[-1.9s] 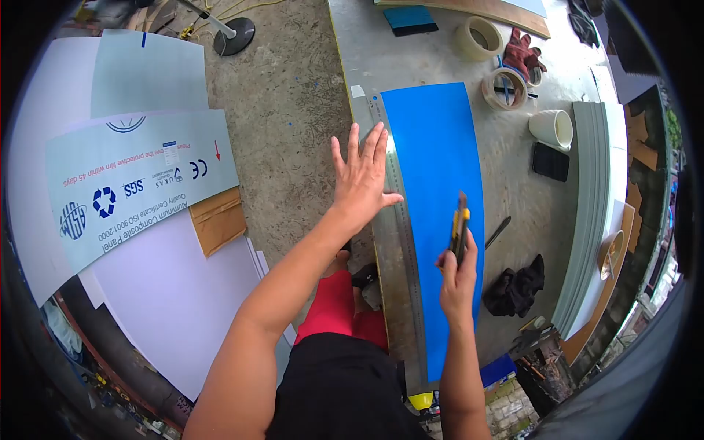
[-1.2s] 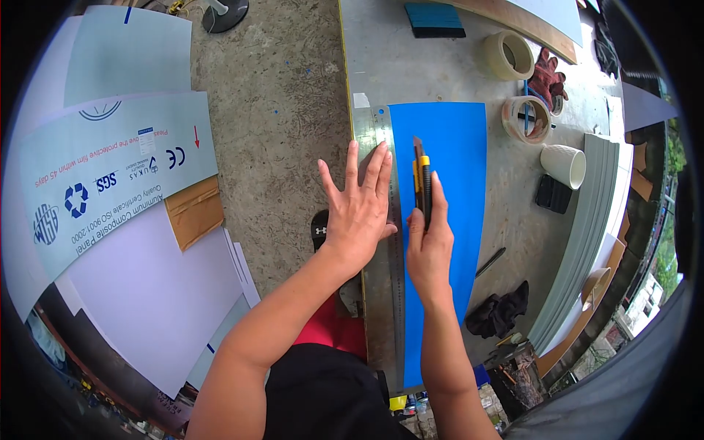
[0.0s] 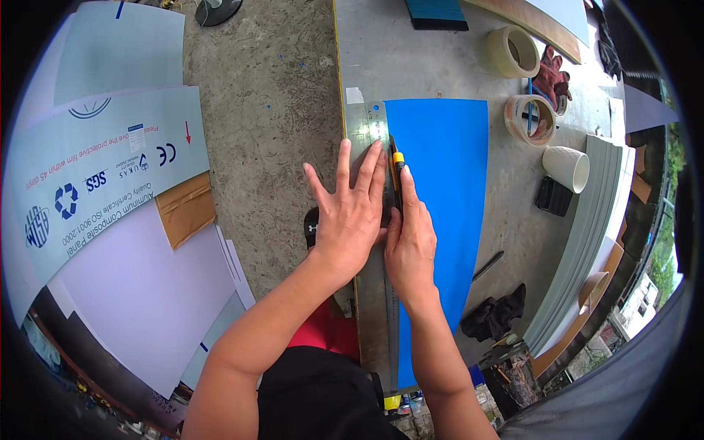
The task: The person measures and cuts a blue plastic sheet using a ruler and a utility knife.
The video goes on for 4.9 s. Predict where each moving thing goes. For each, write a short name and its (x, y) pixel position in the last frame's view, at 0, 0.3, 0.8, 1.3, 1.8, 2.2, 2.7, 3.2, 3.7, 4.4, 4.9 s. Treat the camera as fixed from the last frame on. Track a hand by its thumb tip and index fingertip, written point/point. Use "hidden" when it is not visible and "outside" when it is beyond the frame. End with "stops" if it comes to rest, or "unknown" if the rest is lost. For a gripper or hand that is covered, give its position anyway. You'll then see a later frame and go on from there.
yellow and black utility knife: (397, 176) (395, 176) (401, 221) (402, 298) (403, 292) (401, 291) (403, 336) (401, 347) (401, 358) (400, 379) (400, 381)
left hand: (385, 222)/(381, 156) (384, 221)/(382, 157) (382, 228)/(383, 154) (384, 222)/(384, 150) (395, 264)/(394, 231) (391, 312)/(395, 286) (392, 314)/(394, 282) (391, 356)/(392, 345) (389, 359)/(394, 344) (390, 372)/(397, 360) (391, 371)/(394, 356)
right hand: (395, 213)/(412, 169) (396, 213)/(410, 169) (401, 259)/(415, 219) (401, 325)/(414, 300) (402, 322)/(412, 300) (400, 322)/(410, 300) (403, 359)/(409, 344) (400, 368)/(408, 355) (399, 377)/(406, 364) (401, 393)/(407, 385) (401, 395)/(406, 387)

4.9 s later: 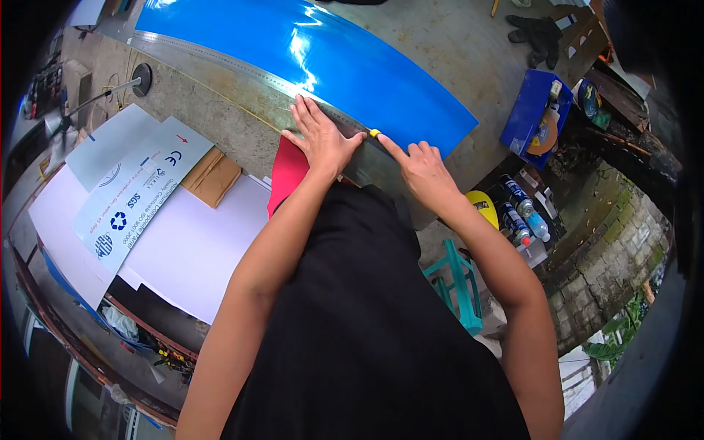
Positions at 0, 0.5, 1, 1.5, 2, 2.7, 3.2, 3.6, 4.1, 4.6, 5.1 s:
yellow and black utility knife: (380, 137) (421, 166) (437, 178) (441, 180) (482, 146) (476, 152) stops
long steel ruler: (282, 87) (282, 87) (282, 87) (282, 87) (296, 93) (306, 99) (306, 103) (302, 103) (304, 105) (295, 103) (293, 103)
right hand: (412, 165)/(383, 135) (448, 193)/(425, 163) (460, 204)/(441, 175) (464, 205)/(446, 177) (475, 163)/(493, 147) (426, 184)/(442, 176) (423, 186)/(435, 184) (422, 187)/(434, 186) stops

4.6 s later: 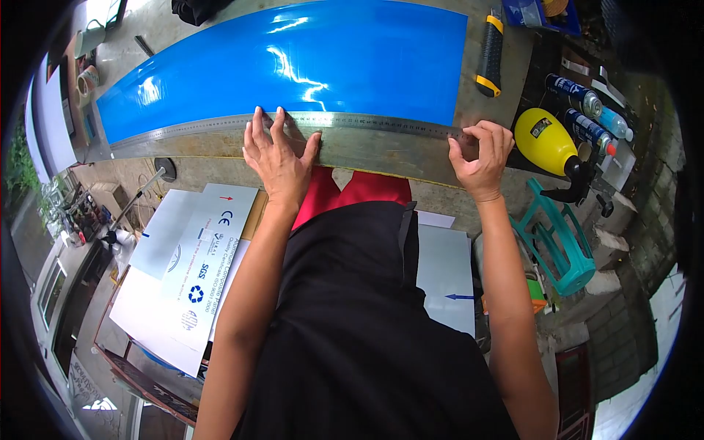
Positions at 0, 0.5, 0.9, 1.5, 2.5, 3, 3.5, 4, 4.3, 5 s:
long steel ruler: (279, 119) (281, 120) (281, 126) (282, 123) (255, 115) (243, 106) (241, 103) (211, 98) stops
right hand: (453, 141)/(467, 131) (451, 143)/(463, 128) (451, 150)/(459, 139) (450, 144)/(457, 131) (446, 165)/(447, 150) (442, 162)/(446, 147) (441, 164)/(450, 145) (382, 238)/(384, 226) (344, 231)/(347, 222) (324, 200)/(326, 192)

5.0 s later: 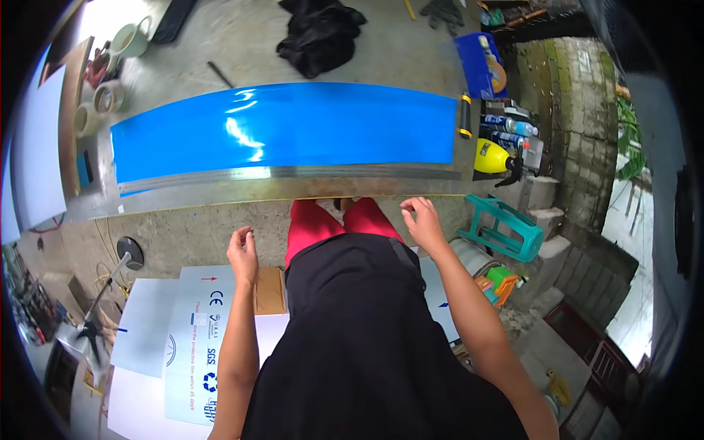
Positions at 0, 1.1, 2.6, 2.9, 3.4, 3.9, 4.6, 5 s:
long steel ruler: (269, 173) (336, 205) (382, 149) stops
left hand: (249, 234)/(249, 230) (291, 208)/(282, 207) unknown

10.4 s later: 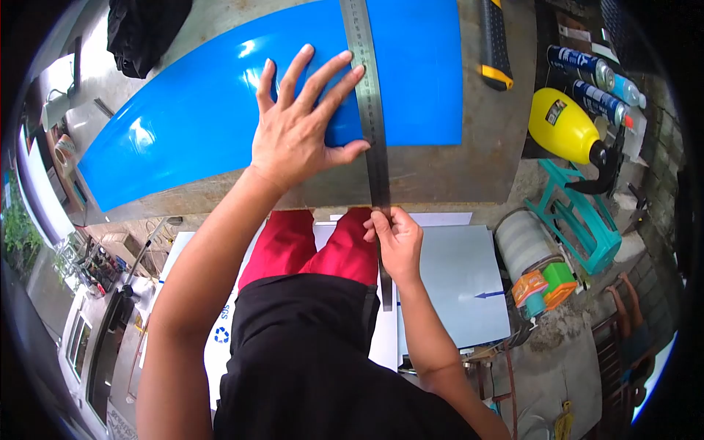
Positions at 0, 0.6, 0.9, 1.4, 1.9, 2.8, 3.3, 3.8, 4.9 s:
long steel ruler: (370, 103) (372, 110) (370, 106) (370, 108) (371, 108) (353, 64) stops
black pen: (103, 108) (103, 108) (103, 108) (103, 108) (103, 108) (103, 108) (103, 108) (85, 99) (434, 194)
left hand: (364, 145)/(362, 73) (370, 146)/(368, 75) (371, 146)/(366, 73) (369, 146)/(366, 74) (367, 145)/(366, 73) (353, 136)/(354, 72) (360, 151)/(342, 66) (284, 110)/(305, 60) (361, 145)/(364, 72)
right hand: (375, 212)/(370, 216) (384, 211)/(381, 209) (392, 214)/(395, 210) (392, 219)/(396, 210) (402, 207)/(405, 184) (320, 151)/(315, 123) (100, 115)/(104, 108) (85, 104)/(89, 94) (409, 166)/(421, 161)

